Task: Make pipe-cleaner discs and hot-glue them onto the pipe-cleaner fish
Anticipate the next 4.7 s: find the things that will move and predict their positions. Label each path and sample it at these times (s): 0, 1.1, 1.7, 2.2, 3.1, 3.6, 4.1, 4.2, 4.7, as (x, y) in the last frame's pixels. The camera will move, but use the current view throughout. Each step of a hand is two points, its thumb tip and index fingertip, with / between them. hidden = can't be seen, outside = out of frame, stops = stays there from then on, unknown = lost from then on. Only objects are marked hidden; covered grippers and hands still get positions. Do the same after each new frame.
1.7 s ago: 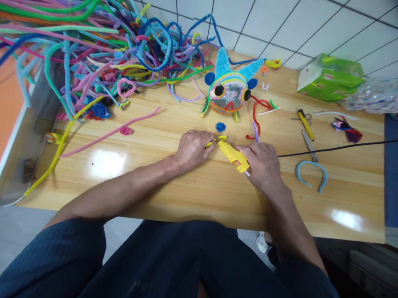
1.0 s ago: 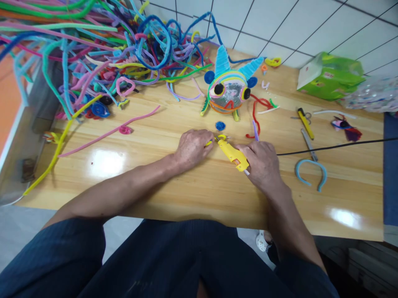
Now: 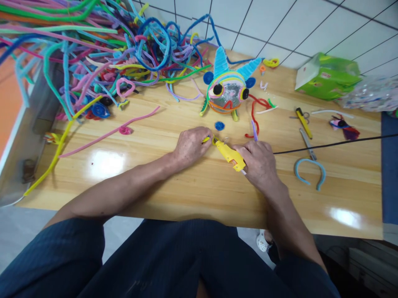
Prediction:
yellow hot glue gun: (230, 155) (307, 102) (313, 97) stops
yellow pipe cleaner: (207, 140) (220, 135) (220, 135) (227, 131) (255, 116) (233, 86) (258, 96) (264, 98) (277, 99)
blue pipe-cleaner disc: hidden (202, 136) (201, 136) (202, 138) hidden hidden (208, 124) hidden hidden
left hand: (207, 137)/(209, 140) (212, 134)/(212, 136) (210, 133)/(212, 135) (218, 136)/(213, 142) (220, 123)/(207, 128) (220, 125)/(208, 127) (217, 129)/(208, 124) (221, 138)/(215, 128) (223, 137)/(213, 134)
right hand: (236, 155)/(231, 148) (293, 113)/(293, 109) (277, 116)/(292, 109) (239, 115)/(231, 127) (310, 91)/(278, 115) (227, 117)/(228, 122) (247, 108)/(238, 122) (255, 105)/(244, 119) (266, 103)/(253, 117)

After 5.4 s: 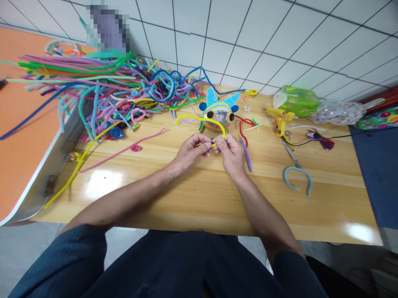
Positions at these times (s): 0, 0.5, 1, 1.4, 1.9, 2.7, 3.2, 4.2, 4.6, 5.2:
yellow pipe cleaner: (211, 122) (215, 123) (216, 121) (212, 130) (230, 119) (238, 122) (254, 132) (253, 138) (244, 131) (247, 130)
blue pipe-cleaner disc: hidden hidden (207, 139) (202, 142) (203, 143) (203, 144) (211, 162) (216, 151) (211, 154) (214, 157)
left hand: (215, 145)/(209, 144) (216, 148)/(210, 147) (214, 145)/(211, 135) (214, 143)/(208, 144) (217, 152)/(215, 149) (214, 146)/(207, 148) (219, 163)/(215, 166) (224, 158)/(216, 157) (216, 158)/(209, 166) (218, 162)/(207, 165)
right hand: (217, 136)/(214, 144) (224, 134)/(219, 143) (226, 134)/(221, 144) (219, 137)/(215, 146) (232, 130)/(223, 140) (228, 135)/(223, 139) (236, 128)/(241, 146) (217, 140)/(217, 143) (219, 136)/(213, 148) (216, 136)/(213, 150)

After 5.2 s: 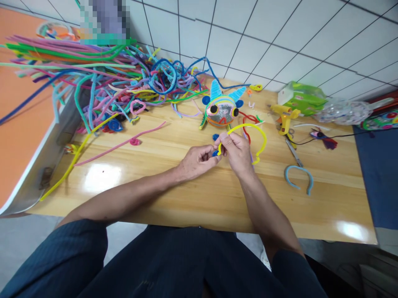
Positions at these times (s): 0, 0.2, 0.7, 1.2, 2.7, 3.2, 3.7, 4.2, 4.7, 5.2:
yellow pipe cleaner: (252, 126) (252, 127) (258, 124) (307, 95) (251, 100) stops
blue pipe-cleaner disc: (216, 153) (217, 154) (217, 159) (221, 168) (218, 150) (220, 152) (221, 153) (220, 153) (219, 154) (223, 152)
left hand: (220, 159)/(208, 161) (221, 159)/(208, 162) (216, 161)/(206, 166) (221, 170)/(211, 174) (221, 155)/(218, 149) (222, 155)/(215, 149) (214, 143)/(210, 152) (216, 155)/(208, 153) (210, 156)/(207, 153) (213, 151)/(210, 148)
right hand: (220, 131)/(216, 146) (220, 132)/(215, 145) (222, 130)/(219, 148) (264, 113)/(262, 121) (222, 154)/(218, 153) (221, 154)/(221, 148) (222, 153)/(222, 148) (221, 154)/(220, 149) (220, 155)/(218, 150) (223, 152)/(223, 147)

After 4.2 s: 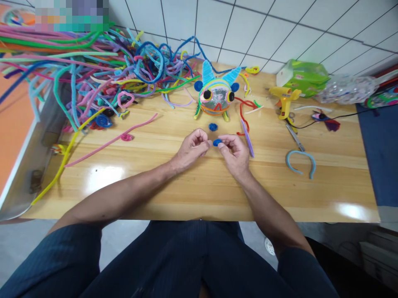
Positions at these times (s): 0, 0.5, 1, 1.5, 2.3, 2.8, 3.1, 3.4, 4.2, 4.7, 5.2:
left hand: (213, 144)/(204, 144) (206, 146)/(203, 144) (209, 140)/(206, 138) (207, 144)/(203, 140) (207, 144)/(204, 141) (209, 145)/(205, 142) (208, 145)/(206, 140) (212, 138)/(205, 140) (220, 145)/(211, 146) (217, 142)/(208, 147) (217, 145)/(212, 147)

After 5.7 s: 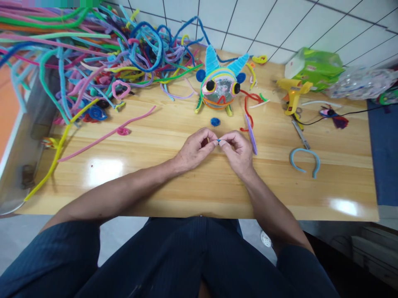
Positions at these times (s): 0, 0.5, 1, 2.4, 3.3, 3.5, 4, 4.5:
blue pipe-cleaner disc: (219, 142) (219, 140) (240, 123) (268, 64) (262, 72) stops
left hand: (217, 142)/(215, 144) (217, 141)/(214, 144) (217, 141)/(209, 144) (217, 141)/(203, 150) (199, 126)/(198, 129) (196, 146)/(198, 152) (186, 154)/(189, 151) (229, 173)/(235, 158)
right hand: (221, 141)/(219, 143) (220, 139)/(219, 140) (243, 122)/(246, 120) (274, 59)/(269, 63) (220, 134)/(216, 134) (215, 143)/(209, 137) (189, 164)/(185, 165) unknown

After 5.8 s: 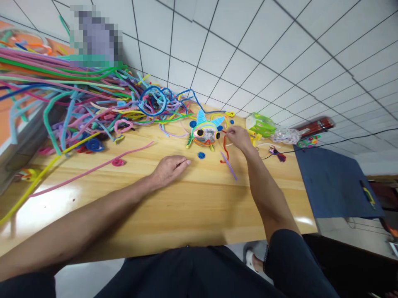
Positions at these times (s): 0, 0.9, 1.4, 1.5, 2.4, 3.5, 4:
short red pipe cleaner: hidden hidden (243, 139) (243, 139) (249, 144) (277, 149) (282, 144)
left hand: (189, 162)/(178, 170) (189, 163)/(177, 170) (199, 174)/(192, 180) (204, 177)/(199, 181) (237, 154)/(238, 154) (236, 156)/(236, 160) (247, 150)/(251, 147)
right hand: (228, 134)/(226, 134) (230, 140)/(229, 141) (243, 144)/(241, 144) (242, 147)/(241, 145) (243, 151)/(242, 154) (267, 151)/(262, 156) (277, 152)/(270, 157)

